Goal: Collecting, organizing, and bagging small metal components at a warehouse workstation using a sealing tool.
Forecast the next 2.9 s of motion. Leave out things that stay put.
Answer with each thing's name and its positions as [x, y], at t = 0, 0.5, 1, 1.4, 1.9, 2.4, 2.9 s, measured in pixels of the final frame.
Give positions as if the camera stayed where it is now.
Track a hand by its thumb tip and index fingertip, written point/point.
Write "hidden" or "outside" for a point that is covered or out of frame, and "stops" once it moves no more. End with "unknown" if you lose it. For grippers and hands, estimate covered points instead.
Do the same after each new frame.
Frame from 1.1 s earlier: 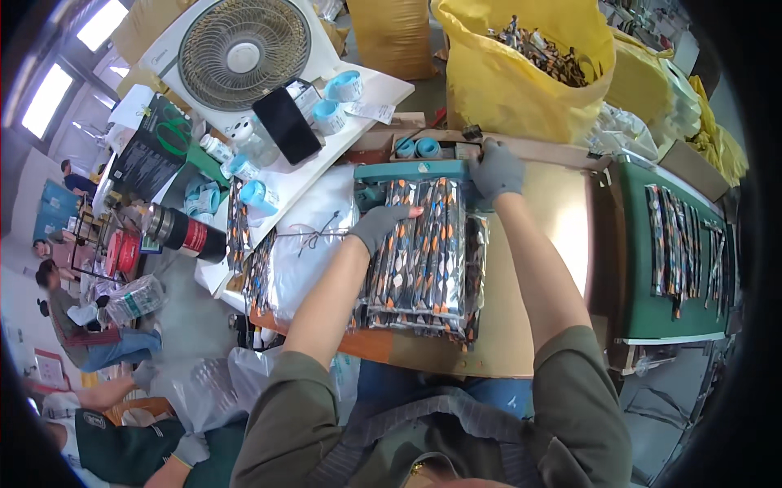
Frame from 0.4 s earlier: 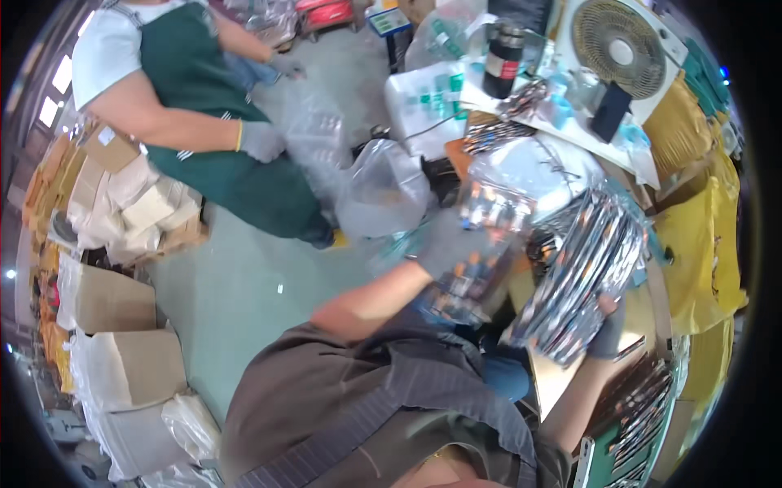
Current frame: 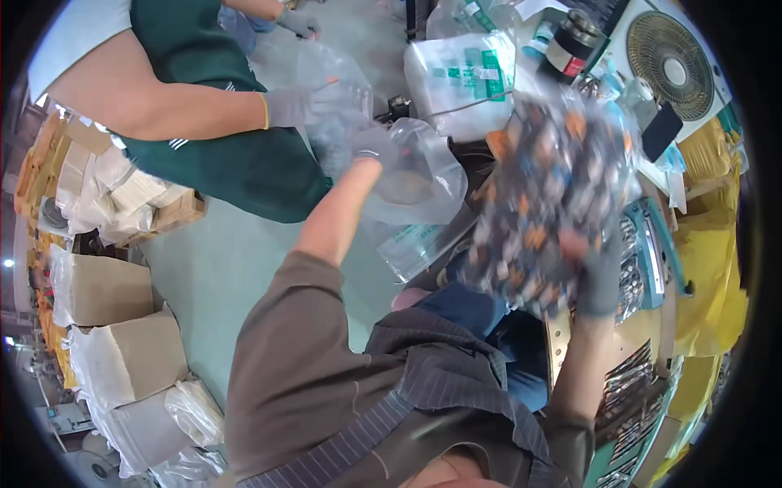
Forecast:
large clear plastic bag: [413, 174] [390, 209] [419, 187] [452, 179] stops
black-and-orange wrapped stick: hidden hidden hidden hidden [653, 402] [675, 327] [684, 310]
black-and-orange wrapped stick: hidden hidden hidden hidden [642, 417] [590, 402] [603, 366]
left hand: [399, 142]/[378, 133] [300, 180]/[317, 183] [319, 137]/[318, 121] [411, 105]/[395, 87] [645, 326]/[625, 353] [657, 347]/[661, 363] [653, 329]/[654, 339]
right hand: [562, 244]/[579, 199] [413, 210]/[410, 196] [448, 179]/[457, 151] [669, 391]/[663, 400] [653, 413]/[650, 412] [582, 419]/[585, 413] [599, 400]/[601, 395]

